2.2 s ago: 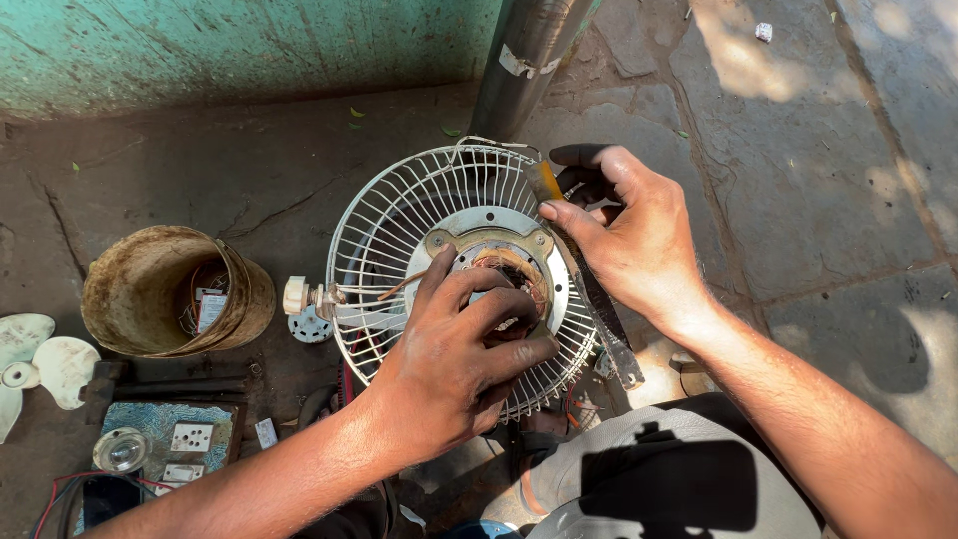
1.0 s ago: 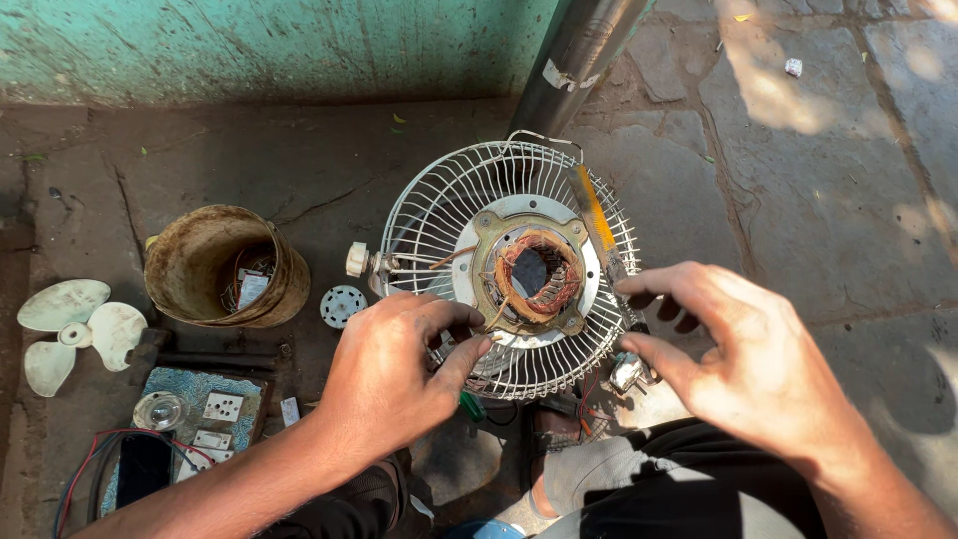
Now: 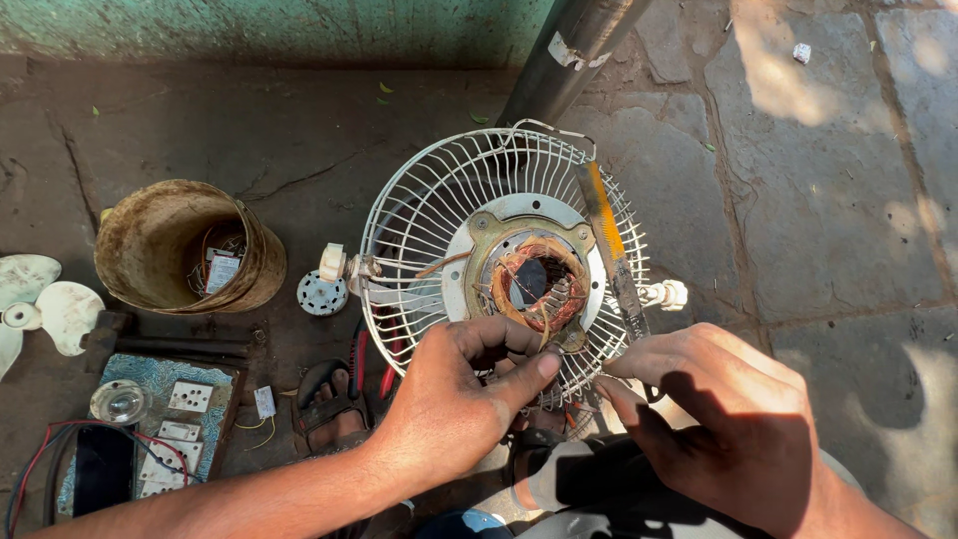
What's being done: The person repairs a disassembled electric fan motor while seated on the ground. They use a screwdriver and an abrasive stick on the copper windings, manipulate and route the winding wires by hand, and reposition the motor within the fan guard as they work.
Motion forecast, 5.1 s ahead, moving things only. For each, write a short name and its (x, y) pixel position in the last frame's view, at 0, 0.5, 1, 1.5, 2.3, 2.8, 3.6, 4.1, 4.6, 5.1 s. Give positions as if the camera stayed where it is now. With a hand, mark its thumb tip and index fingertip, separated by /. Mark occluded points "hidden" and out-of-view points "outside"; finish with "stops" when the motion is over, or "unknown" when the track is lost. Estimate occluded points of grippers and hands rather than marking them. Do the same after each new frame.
left hand: (556, 362)/(555, 367) (564, 365)/(553, 386) (570, 363)/(555, 393) (566, 363)/(564, 383) (566, 359)/(567, 378) (566, 360)/(565, 376) (562, 355)/(561, 377) (562, 356)/(567, 369) stops
right hand: (608, 393)/(619, 368) (615, 392)/(615, 367) (623, 387)/(608, 370) (605, 382)/(603, 363) (603, 382)/(600, 359) (607, 384)/(596, 358) (586, 376)/(612, 366) (601, 364)/(622, 335) (591, 375)/(594, 351) (583, 365)/(581, 354)

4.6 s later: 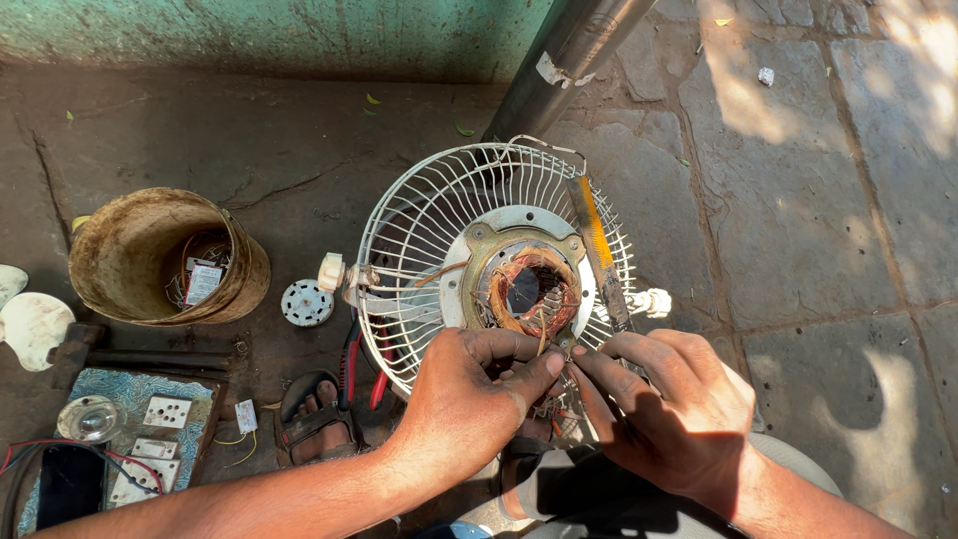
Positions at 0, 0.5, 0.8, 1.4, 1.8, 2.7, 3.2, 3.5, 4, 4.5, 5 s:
right hand: (584, 377)/(587, 354) (576, 367)/(573, 357) (581, 380)/(599, 342) (573, 367)/(590, 360) (582, 380)/(604, 358) (571, 376)/(571, 374) (568, 374)/(582, 356) (571, 363)/(592, 356) (576, 377)/(591, 357) (575, 381)/(594, 369) (568, 375)/(581, 355)

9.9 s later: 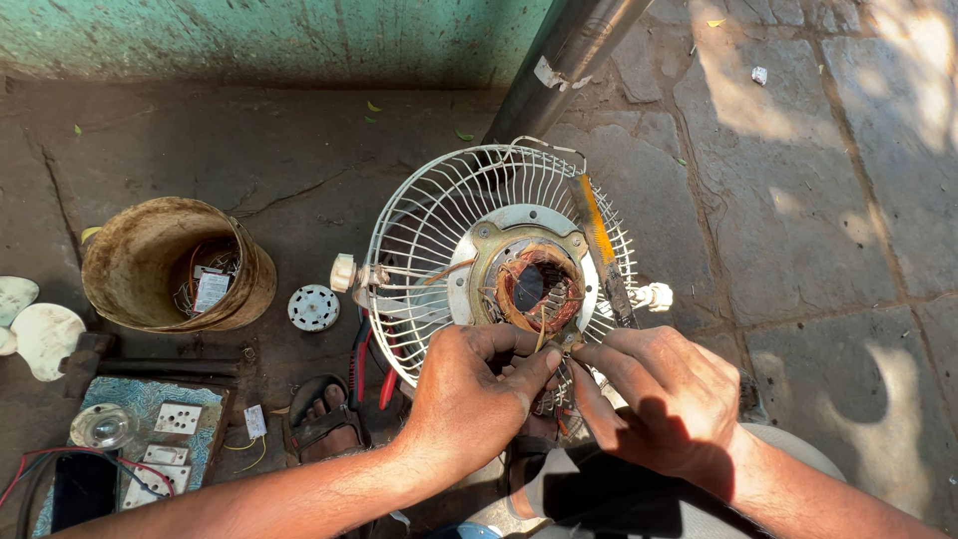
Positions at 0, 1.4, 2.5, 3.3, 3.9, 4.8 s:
winding lead wire with tan sleeve: (542, 332) (541, 332) (541, 334) (542, 333) (533, 334) (528, 319)
left hand: (552, 357)/(552, 366) (553, 356)/(548, 365) (554, 360)/(550, 366) (558, 357)/(560, 365) (540, 368)/(534, 361) (536, 349)/(530, 341)
right hand: (576, 369)/(589, 350) (599, 357)/(605, 332) (578, 367)/(584, 358) (579, 367)/(586, 363) (577, 365)/(581, 344) (572, 358)/(581, 330)

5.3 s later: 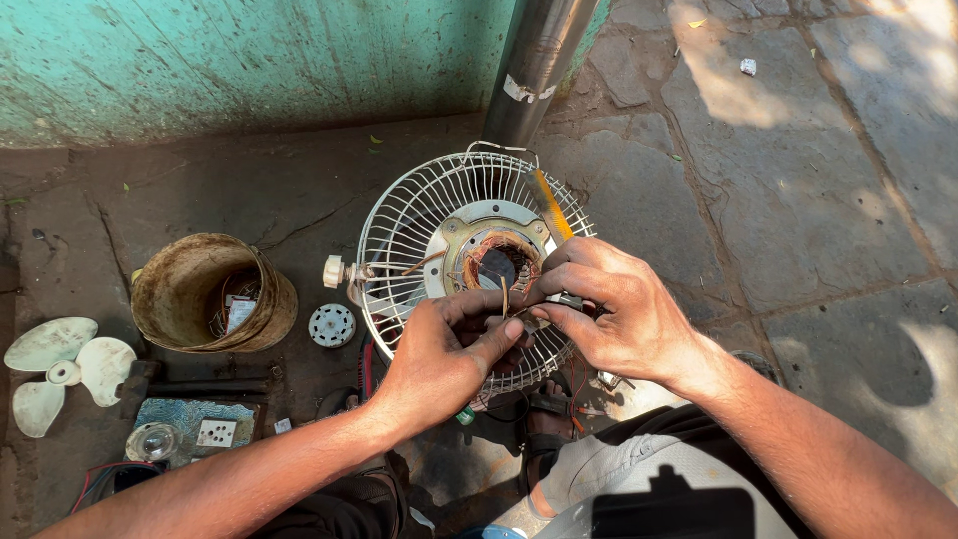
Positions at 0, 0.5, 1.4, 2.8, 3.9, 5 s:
yellow and grey hacksaw blade: (564, 235) (564, 235) (564, 235) (564, 235) (564, 235) (601, 244)
left hand: (517, 328)/(522, 308) (524, 318)/(526, 315) (520, 324)/(511, 312) (499, 328)/(495, 316) (490, 328)/(494, 303) (489, 326)/(485, 316)
right hand: (549, 314)/(540, 297) (548, 311)/(541, 293) (543, 308)/(539, 282) (575, 280)/(573, 255) (532, 322)/(515, 285) (591, 191)/(591, 174)

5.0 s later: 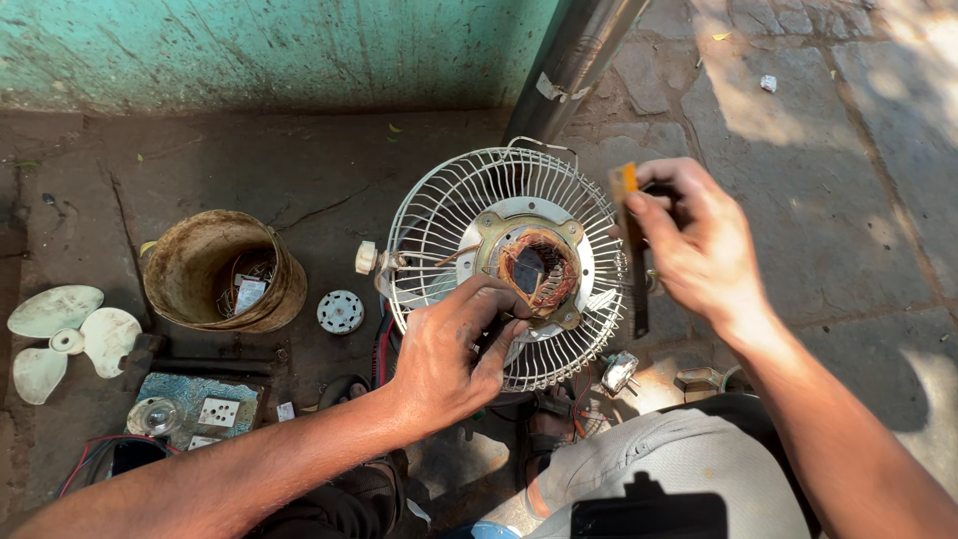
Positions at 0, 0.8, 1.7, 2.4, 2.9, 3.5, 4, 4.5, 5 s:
yellow and grey hacksaw blade: (633, 250) (619, 312) (635, 393) (602, 370) (593, 367) (629, 323) (627, 301) (653, 285) (626, 282)
left hand: (519, 324)/(516, 314) (514, 327)/(516, 312) (523, 328)/(521, 319) (515, 336)/(522, 320) (505, 339)/(517, 321) (505, 331)/(501, 322) (505, 334)/(502, 323) (525, 330)/(519, 321) (525, 337)/(520, 322)
right hand: (630, 195)/(629, 179) (550, 334)/(533, 292) (575, 423)/(549, 371) (547, 373)/(549, 325) (544, 374)/(547, 344) (575, 315)/(588, 274) (569, 316)/(574, 270) (600, 352)/(568, 293) (574, 357)/(545, 324)

